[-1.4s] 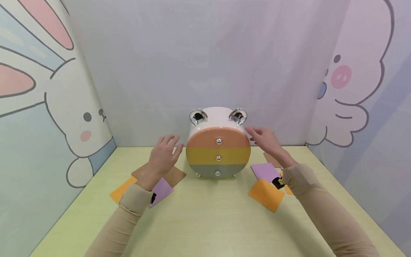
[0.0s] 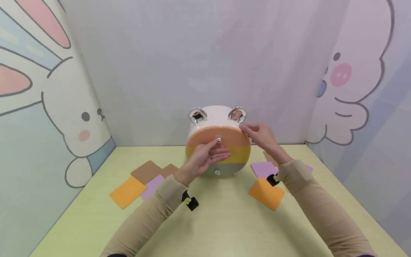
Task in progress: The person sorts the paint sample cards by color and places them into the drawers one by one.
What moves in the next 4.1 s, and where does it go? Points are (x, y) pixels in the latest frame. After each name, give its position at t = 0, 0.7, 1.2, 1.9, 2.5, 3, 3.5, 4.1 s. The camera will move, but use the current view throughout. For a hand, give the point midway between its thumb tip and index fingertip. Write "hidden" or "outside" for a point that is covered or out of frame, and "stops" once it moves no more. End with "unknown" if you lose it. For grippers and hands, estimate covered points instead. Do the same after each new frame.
peach drawer with silver knob: (219, 136) (219, 136) (219, 140) (220, 144) (221, 147) (221, 149) stops
left hand: (222, 142) (222, 139) (223, 144) (225, 153) (226, 158) (227, 162) (229, 167) (204, 155)

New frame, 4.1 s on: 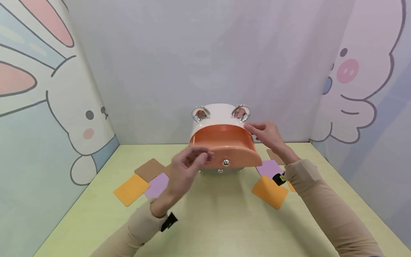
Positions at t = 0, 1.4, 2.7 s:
orange paint sample card: (132, 190) (132, 190) (174, 144)
left hand: (208, 154) (139, 184) (182, 144)

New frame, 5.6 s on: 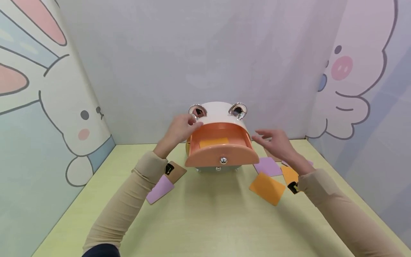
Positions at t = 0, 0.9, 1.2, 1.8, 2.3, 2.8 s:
orange paint sample card: (268, 188) (268, 188) (267, 188) (266, 187) (266, 184) (272, 154)
right hand: (255, 137) (262, 191) (262, 189) (262, 188) (262, 188) (268, 157)

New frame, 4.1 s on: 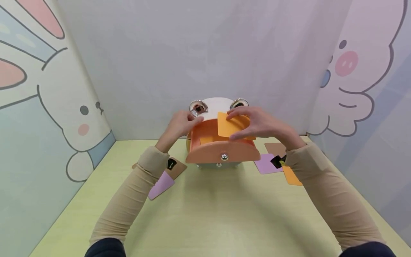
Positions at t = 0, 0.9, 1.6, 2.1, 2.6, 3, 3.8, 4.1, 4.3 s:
orange paint sample card: (235, 126) (229, 127) (226, 139) stops
right hand: (229, 130) (223, 132) (249, 124) (291, 157) (299, 173) (298, 173) (298, 173) (297, 171) (296, 167)

